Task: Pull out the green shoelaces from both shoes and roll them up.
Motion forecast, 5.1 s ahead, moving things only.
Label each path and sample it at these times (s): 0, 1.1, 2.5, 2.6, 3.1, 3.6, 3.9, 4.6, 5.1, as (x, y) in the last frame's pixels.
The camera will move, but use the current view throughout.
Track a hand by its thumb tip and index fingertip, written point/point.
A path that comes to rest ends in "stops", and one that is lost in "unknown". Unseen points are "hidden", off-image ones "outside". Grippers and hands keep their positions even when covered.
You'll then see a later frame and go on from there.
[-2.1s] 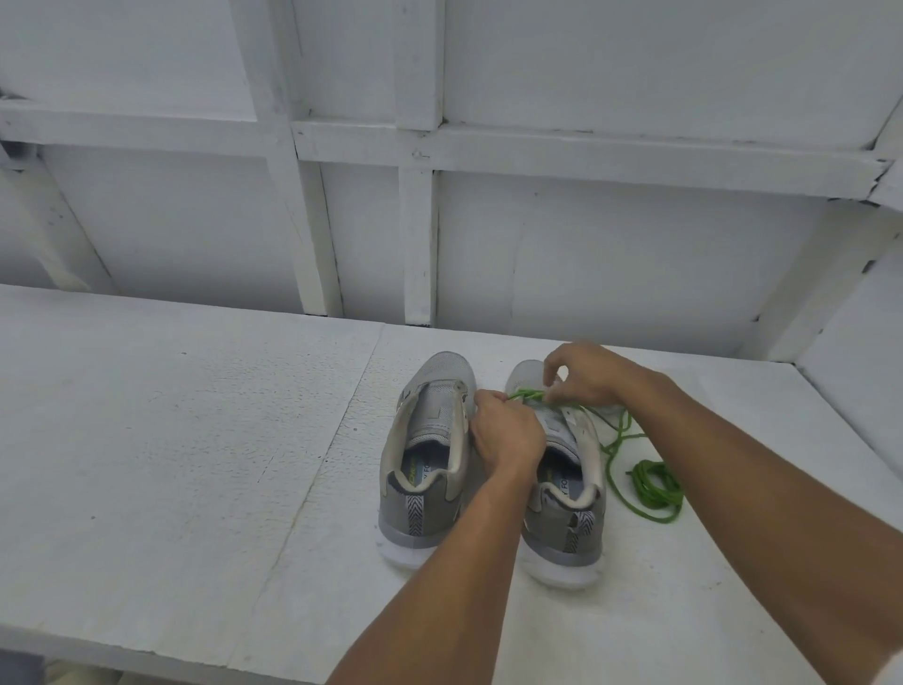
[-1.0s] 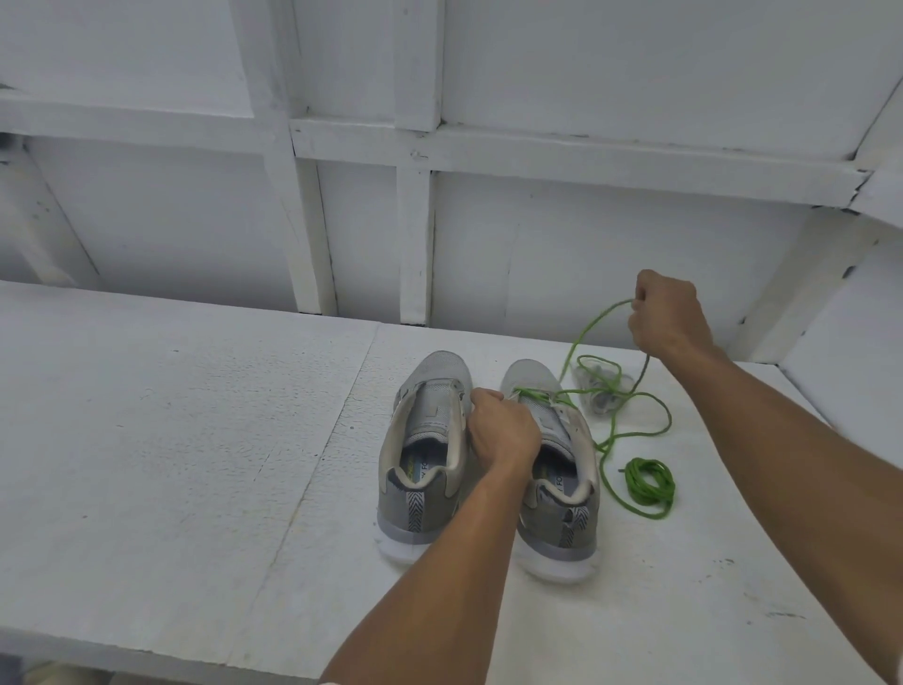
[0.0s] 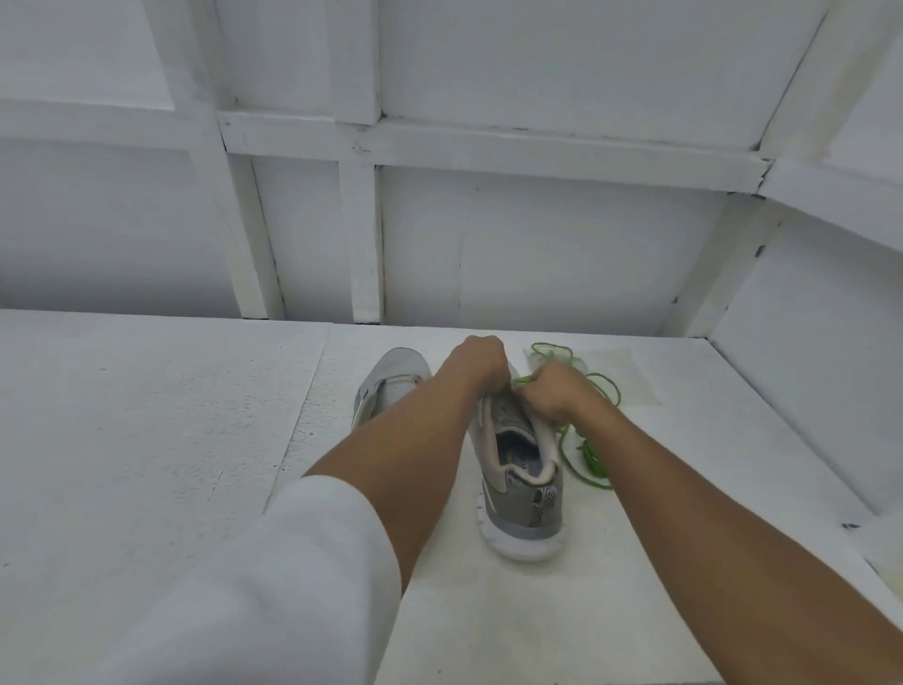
green shoelace: (564, 360) (559, 375) (558, 373) (556, 372) (553, 372) (549, 374) (546, 372) (505, 384) (567, 353)
left hand: (496, 376)/(498, 373) (495, 367)/(492, 355) (504, 384)/(499, 382) (496, 371)/(486, 373) (500, 363)/(496, 344) (463, 327)/(453, 324) (445, 366)/(442, 357) (488, 382)/(478, 387) (467, 389)/(472, 395)
right hand: (521, 386)/(532, 402) (539, 405)/(540, 405) (538, 404)/(533, 415) (538, 403)/(533, 413) (538, 405)/(531, 413) (538, 404)/(530, 412) (534, 397)/(527, 405) (517, 382)/(508, 377) (604, 338)/(584, 328)

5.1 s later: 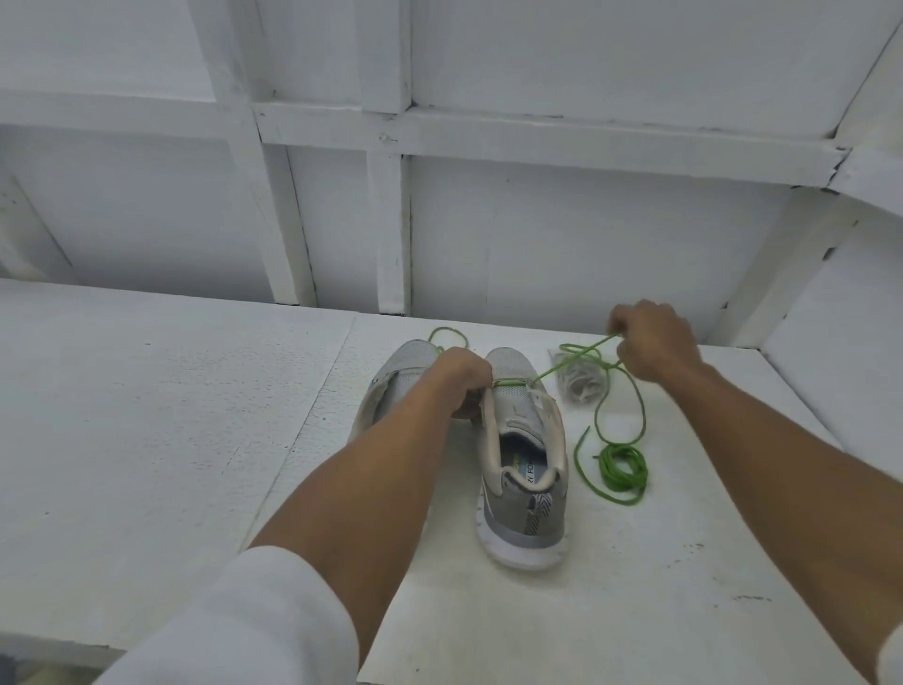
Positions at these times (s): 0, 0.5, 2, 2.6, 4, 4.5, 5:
green shoelace: (590, 356) (551, 369) (611, 381) (608, 377) (616, 373) (617, 375) (610, 351)
left hand: (480, 386)/(484, 393) (478, 388)/(483, 392) (479, 389)/(481, 392) (479, 387)/(482, 390) (530, 194)/(556, 202) (540, 194)/(570, 213) (589, 192)/(586, 258)
right hand: (631, 342)/(610, 330) (578, 360)/(567, 354) (604, 344)/(594, 309) (608, 340)/(601, 318) (572, 318)/(550, 309) (594, 300)/(579, 305) (621, 267)/(612, 276)

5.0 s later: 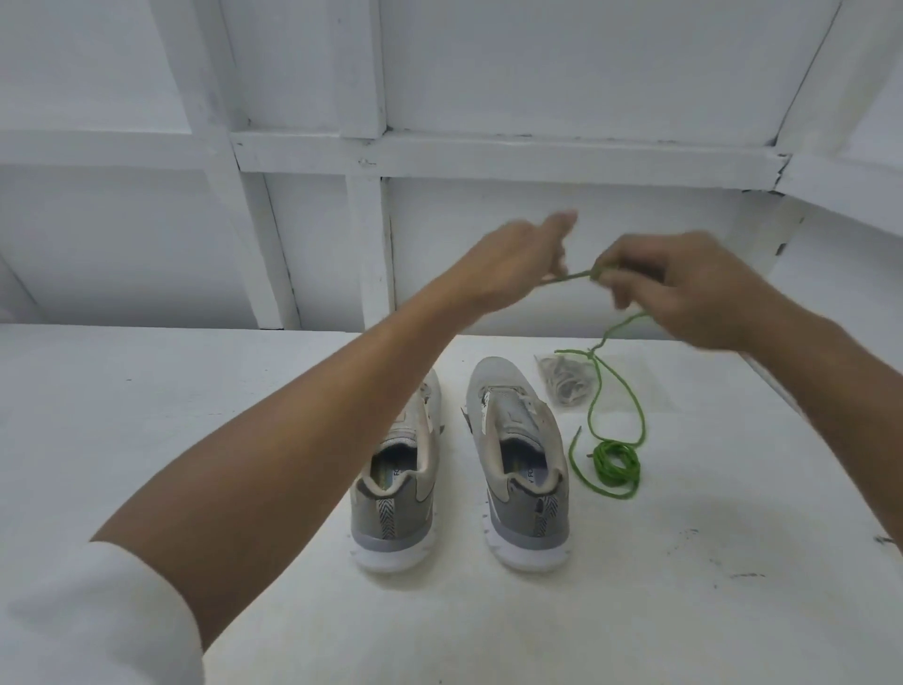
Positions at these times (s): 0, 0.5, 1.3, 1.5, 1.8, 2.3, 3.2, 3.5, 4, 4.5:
green shoelace: (600, 353) (612, 353) (520, 175) (516, 283) (522, 219) (500, 222) (520, 323) (524, 335) (526, 364) (599, 398)
left hand: (570, 208)/(570, 268) (584, 209)/(578, 275) (488, 109)/(551, 148) (533, 210)/(535, 293) (510, 141)/(563, 217) (503, 149)/(535, 217) (528, 248)/(541, 340) (518, 276)/(518, 343) (522, 281)/(519, 337) (526, 300)/(529, 325)
right hand: (604, 275)/(596, 283) (597, 260)/(593, 274) (551, 314)/(530, 311) (570, 260)/(563, 274) (531, 316)/(518, 321) (533, 291)/(519, 299) (528, 309)/(523, 309) (519, 327)/(524, 311) (522, 327)/(533, 326) (606, 375)/(616, 377)

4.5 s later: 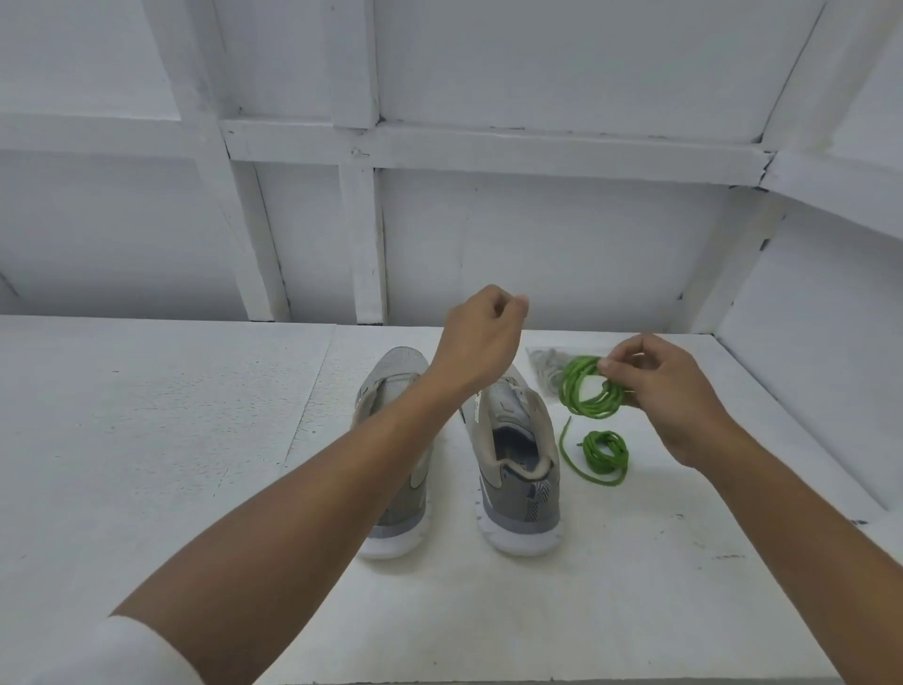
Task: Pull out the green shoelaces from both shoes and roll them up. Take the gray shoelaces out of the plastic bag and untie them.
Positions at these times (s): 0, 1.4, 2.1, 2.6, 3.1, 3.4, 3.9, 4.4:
green shoelace: (590, 387) (691, 492) outside outside hidden hidden hidden hidden
green shoelace: (604, 453) (660, 485) outside outside hidden hidden hidden hidden
left hand: (520, 290)/(522, 315) (664, 388)/(655, 394) (809, 669)/(794, 626) (801, 670)/(816, 622) (804, 670)/(817, 620) (794, 646)/(800, 607) (713, 426)/(709, 389) (547, 308)/(531, 295)
right hand: (597, 364)/(606, 365) (691, 493)/(673, 495) outside outside outside outside (748, 479)/(805, 441) (636, 343)/(666, 305)

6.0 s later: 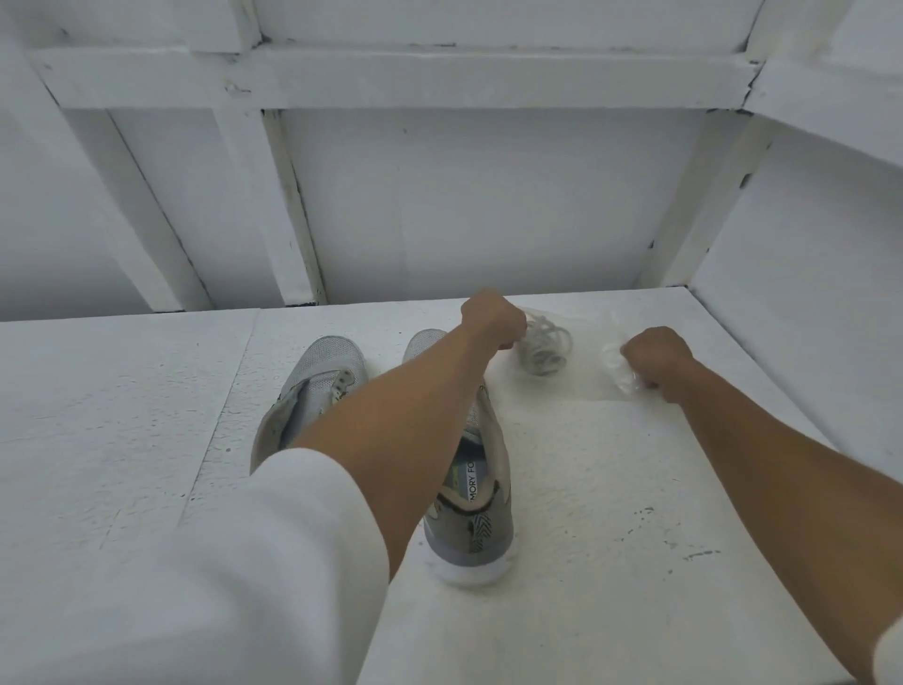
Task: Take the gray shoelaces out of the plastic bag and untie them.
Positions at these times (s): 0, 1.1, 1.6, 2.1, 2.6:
clear plastic bag: (576, 350) (399, 380) (311, 456) (294, 570) (320, 505)
bundle of gray shoelaces: (542, 346) (341, 392) (289, 522) (281, 633) (318, 577)
left hand: (503, 333)/(510, 330) (293, 392)/(298, 375) (246, 385)/(216, 357) (300, 378)/(299, 471) (288, 386)/(288, 466)
right hand: (631, 355)/(629, 362) (524, 329)/(516, 335) (367, 375)/(372, 370) (279, 485)/(311, 470) (371, 422)/(368, 445)

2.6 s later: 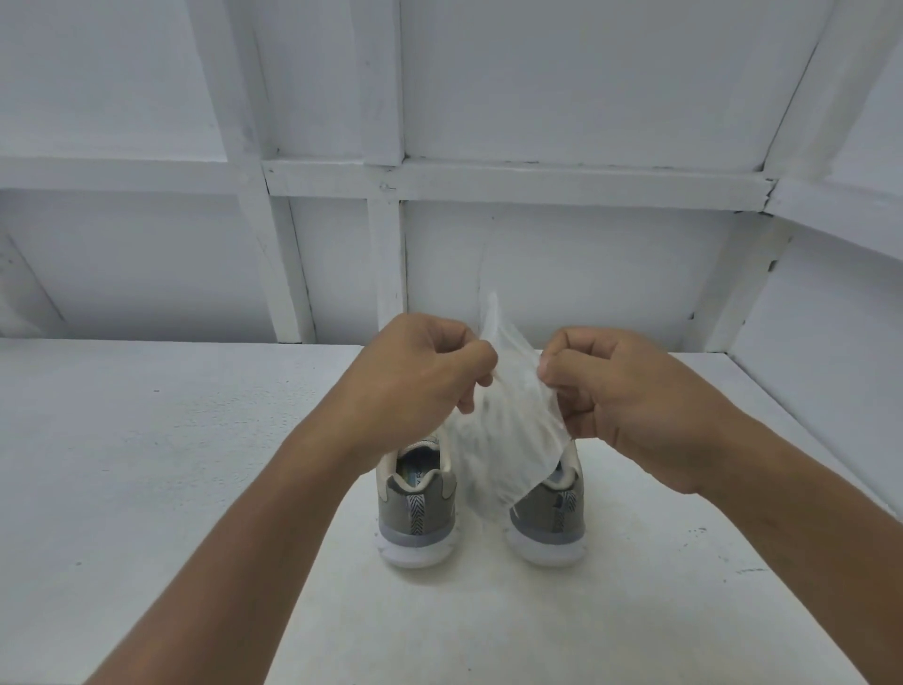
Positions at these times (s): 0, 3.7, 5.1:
clear plastic bag: (505, 417) (536, 435) (490, 386)
bundle of gray shoelaces: (497, 466) (496, 434) (643, 438)
left hand: (489, 349)/(492, 390) (451, 354)/(487, 374) (395, 335)/(429, 353)
right hand: (533, 374)/(535, 384) (512, 454)/(509, 452) (662, 441)/(654, 435)

